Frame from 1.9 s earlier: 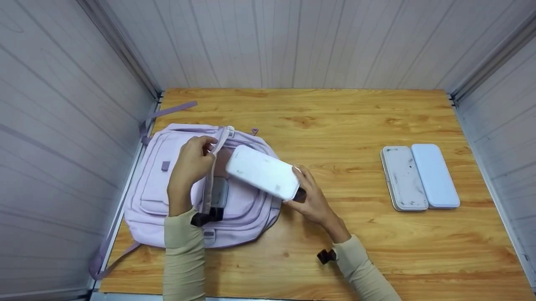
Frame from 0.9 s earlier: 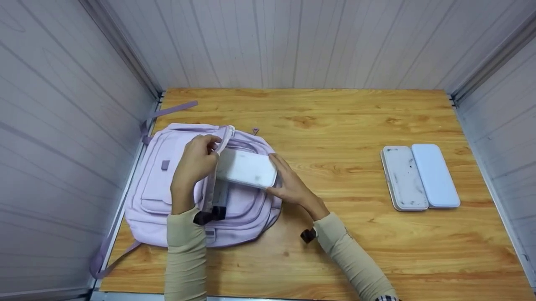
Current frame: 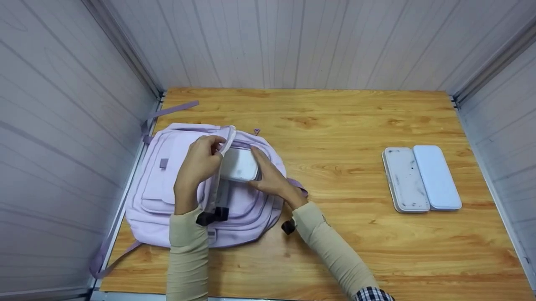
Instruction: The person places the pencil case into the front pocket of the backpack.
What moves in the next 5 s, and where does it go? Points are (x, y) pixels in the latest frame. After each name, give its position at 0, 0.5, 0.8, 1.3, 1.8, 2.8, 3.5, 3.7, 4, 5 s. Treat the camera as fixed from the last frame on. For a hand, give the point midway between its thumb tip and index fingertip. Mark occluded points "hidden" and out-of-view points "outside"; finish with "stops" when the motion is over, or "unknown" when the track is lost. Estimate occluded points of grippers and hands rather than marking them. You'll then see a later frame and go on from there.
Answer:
right hand: (248, 163) (252, 166) (259, 171) (258, 172) (249, 168) (240, 163) (240, 163) (245, 163) (257, 159) (309, 158)

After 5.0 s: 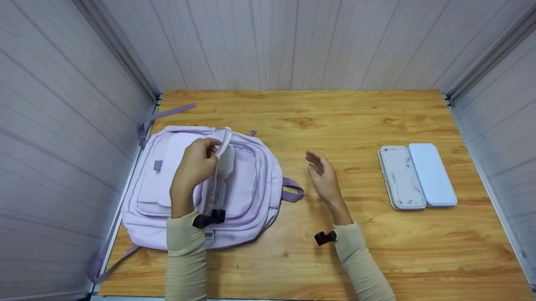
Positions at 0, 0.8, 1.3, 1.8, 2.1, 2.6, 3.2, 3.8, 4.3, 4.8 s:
white pencil case with dark smudges: (402, 177) (402, 177) (402, 177) (401, 176) (401, 177) (401, 176) (401, 177) (399, 173) (390, 166) (373, 163)
right hand: (306, 158) (359, 166) (388, 176) (409, 189) (411, 194) (405, 196) (404, 195) (407, 192) (401, 187) (387, 183)

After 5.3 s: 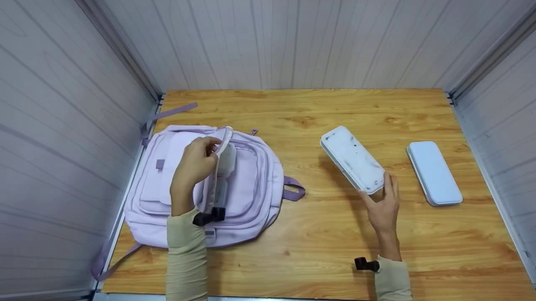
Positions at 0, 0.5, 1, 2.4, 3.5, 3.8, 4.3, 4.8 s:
white pencil case with dark smudges: (353, 161) (328, 163) (307, 168) (254, 193) (248, 193) (247, 192) (244, 191) (236, 192)
right hand: (370, 179) (349, 180) (329, 183) (278, 198) (268, 196) (270, 195) (269, 190) (253, 191)

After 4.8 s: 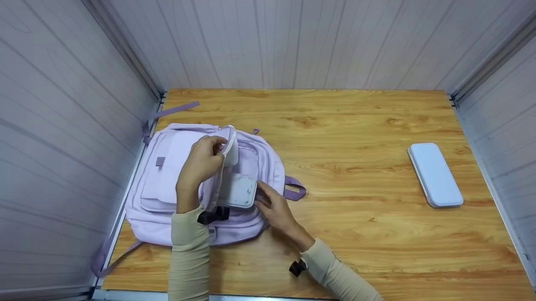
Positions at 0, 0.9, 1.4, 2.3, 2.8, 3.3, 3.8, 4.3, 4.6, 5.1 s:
white pencil case with dark smudges: (238, 191) (230, 189) (226, 189) (224, 189) hidden hidden hidden hidden hidden hidden
right hand: (255, 190) (236, 187) (231, 185) (227, 182) (228, 182) (234, 181) (248, 177) (271, 169) (287, 165) (313, 164)

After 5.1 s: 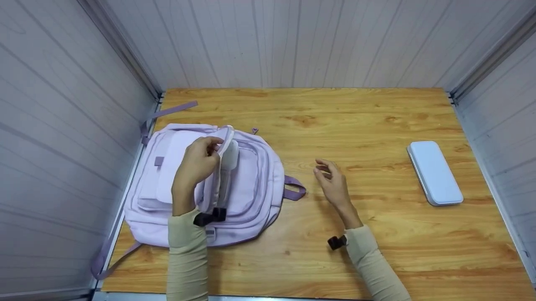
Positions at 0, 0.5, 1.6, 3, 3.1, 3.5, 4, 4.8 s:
light blue pencil case: (435, 173) (435, 173) (435, 173) (433, 171) (433, 171) (431, 170) (424, 160) (390, 150)
right hand: (313, 164) (345, 163) (423, 173) (441, 189) (441, 189) (441, 187) (435, 178) (407, 167)

